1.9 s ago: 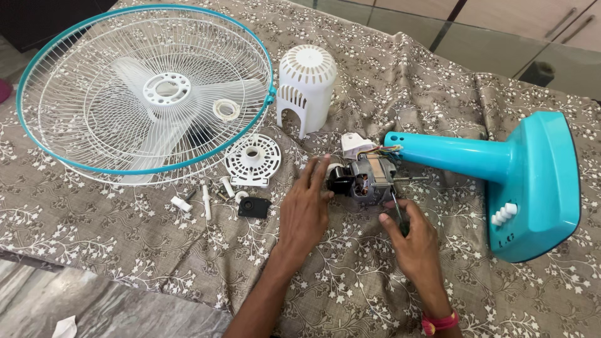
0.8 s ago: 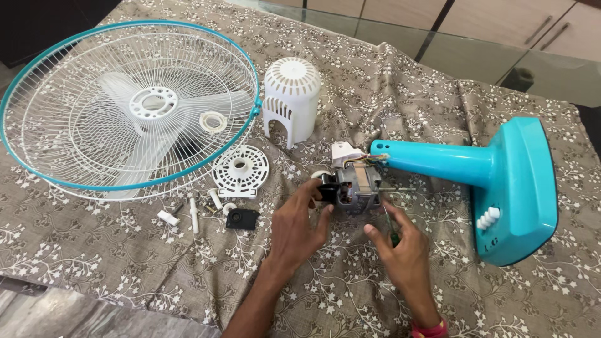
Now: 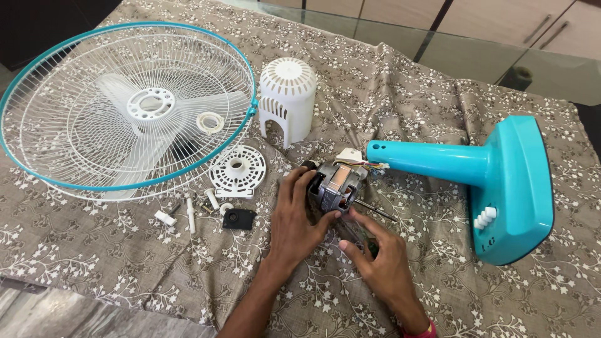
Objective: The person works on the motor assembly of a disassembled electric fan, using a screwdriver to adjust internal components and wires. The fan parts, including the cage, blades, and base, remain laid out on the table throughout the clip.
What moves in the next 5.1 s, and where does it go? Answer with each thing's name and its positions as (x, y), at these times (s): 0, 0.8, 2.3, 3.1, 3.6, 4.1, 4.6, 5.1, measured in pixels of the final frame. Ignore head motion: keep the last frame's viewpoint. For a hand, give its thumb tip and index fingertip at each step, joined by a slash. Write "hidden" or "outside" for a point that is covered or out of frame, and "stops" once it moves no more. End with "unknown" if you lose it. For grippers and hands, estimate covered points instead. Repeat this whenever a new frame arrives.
metal fan motor with wires and white bracket: (337, 186) (337, 190) (316, 194) (322, 189) (322, 170) stops
green-handled screwdriver: (368, 240) (395, 227) (350, 264) (403, 205) (401, 187) (393, 203) (397, 205) (388, 206)
left hand: (337, 216)/(310, 171) (344, 220)/(296, 164) (300, 214)/(305, 173) (309, 207)/(306, 172) (302, 182)/(308, 154) (299, 166)/(319, 139) (355, 206)/(372, 187) (365, 198)/(372, 191)
right hand: (340, 242)/(350, 210) (372, 222)/(382, 207) (327, 274)/(319, 231) (375, 206)/(384, 203) (380, 193)/(381, 195) (379, 200)/(366, 207) (387, 194)/(378, 206) (379, 206)/(376, 219)

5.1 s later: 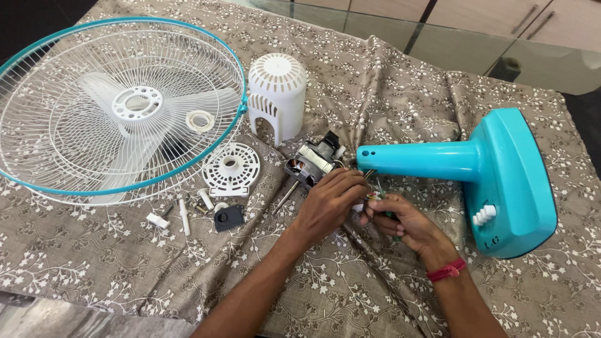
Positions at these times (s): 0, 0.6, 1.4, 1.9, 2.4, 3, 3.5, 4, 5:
green-handled screwdriver: (383, 202) (399, 188) (401, 189) (385, 193) (382, 194) (393, 183) (399, 186) (390, 166) (378, 172)
left hand: (360, 195)/(367, 188) (364, 205)/(362, 187) (356, 198)/(362, 187) (356, 206)/(351, 200) (346, 205)/(350, 190) (349, 207)/(350, 196) (347, 210)/(348, 199) stops
right hand: (374, 202)/(371, 215) (380, 184)/(382, 185) (383, 190)/(379, 196) (372, 196)/(375, 194) (371, 194)/(376, 193) (385, 190)/(383, 169) (389, 187)/(392, 177) (396, 157)/(400, 151) (374, 168)/(377, 157)

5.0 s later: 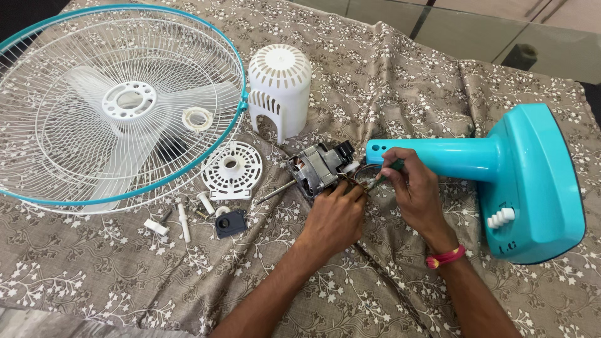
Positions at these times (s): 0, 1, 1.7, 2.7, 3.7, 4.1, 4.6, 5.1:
green-handled screwdriver: (387, 172) (379, 172) (374, 174) (377, 178) (372, 173) (397, 163) (381, 186) (402, 180)
left hand: (351, 212)/(354, 202) (350, 205)/(355, 196) (378, 186)/(374, 168) (372, 185)/(374, 178) (372, 185)/(363, 177) (354, 184)/(367, 175) (358, 187)/(366, 178) (367, 187)/(367, 185)
right hand: (383, 168)/(385, 156) (366, 173)/(370, 150) (373, 169)/(372, 151) (351, 114)/(350, 57) (379, 171)/(372, 157) (394, 164)/(387, 169) (371, 192)/(384, 197) (375, 189)/(376, 188)

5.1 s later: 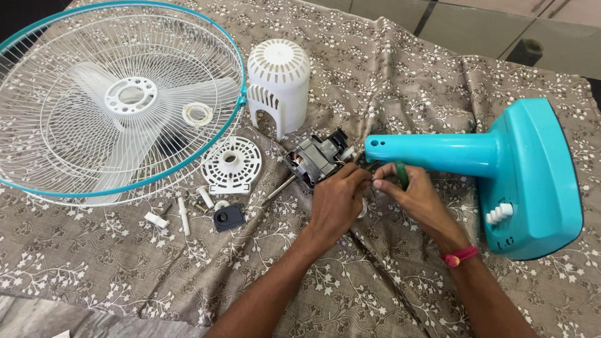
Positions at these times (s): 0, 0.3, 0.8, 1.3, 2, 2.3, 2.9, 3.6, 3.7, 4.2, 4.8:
green-handled screwdriver: (402, 176) (403, 176) (409, 179) (405, 179) (407, 180) (407, 180) (394, 184) (405, 175) (404, 181) (403, 196) (399, 199)

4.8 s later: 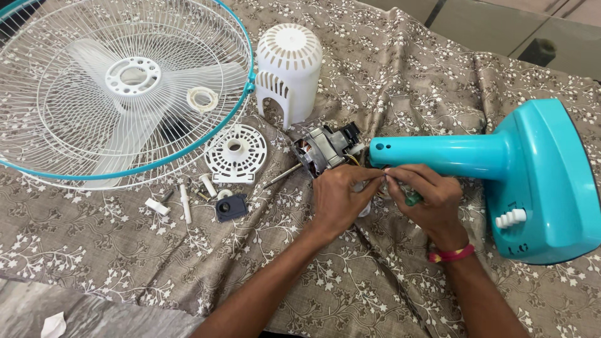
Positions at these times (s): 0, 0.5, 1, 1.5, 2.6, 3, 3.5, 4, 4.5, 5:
green-handled screwdriver: (412, 198) (408, 196) (401, 193) (408, 187) (417, 184) (420, 186) (418, 182) (426, 181) (423, 183) (418, 183)
left hand: (380, 181)/(379, 171) (376, 181)/(379, 175) (376, 181)/(375, 173) (374, 181)/(375, 175) (383, 185)/(375, 180) (383, 189)/(380, 182) (379, 187)/(378, 182) (381, 187)/(379, 183) (367, 181)/(376, 178) (373, 182)/(374, 180)

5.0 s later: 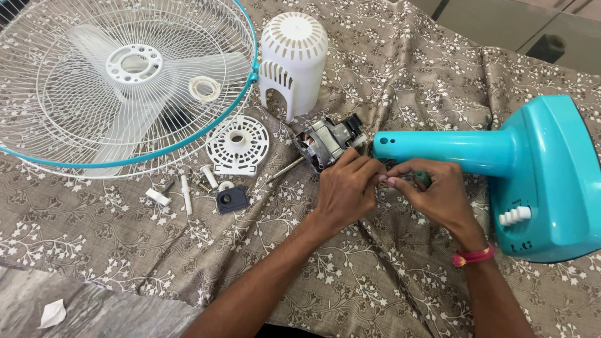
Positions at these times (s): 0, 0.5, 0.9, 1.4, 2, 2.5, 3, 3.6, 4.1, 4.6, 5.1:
green-handled screwdriver: (422, 178) (413, 179) (410, 182) (406, 179) (402, 181) (419, 156) (406, 162) (398, 160) (399, 161) (397, 162) (394, 161)
left hand: (377, 176)/(378, 174) (373, 175)/(378, 172) (382, 194)/(380, 178) (367, 183)/(378, 171) (365, 182)/(371, 174) (358, 188)/(368, 169) (359, 187)/(367, 166) (359, 190)/(367, 169) (355, 189)/(361, 174) (357, 190)/(364, 174) (363, 181)/(367, 163)
right hand: (390, 180)/(391, 174) (393, 179)/(390, 175) (391, 190)/(393, 187) (388, 184)/(389, 175) (386, 184)/(388, 175) (416, 152)/(405, 153) (415, 153)/(415, 145) (402, 153)/(407, 147) (398, 156)/(405, 150) (391, 159)/(393, 149) (385, 161)/(386, 142)

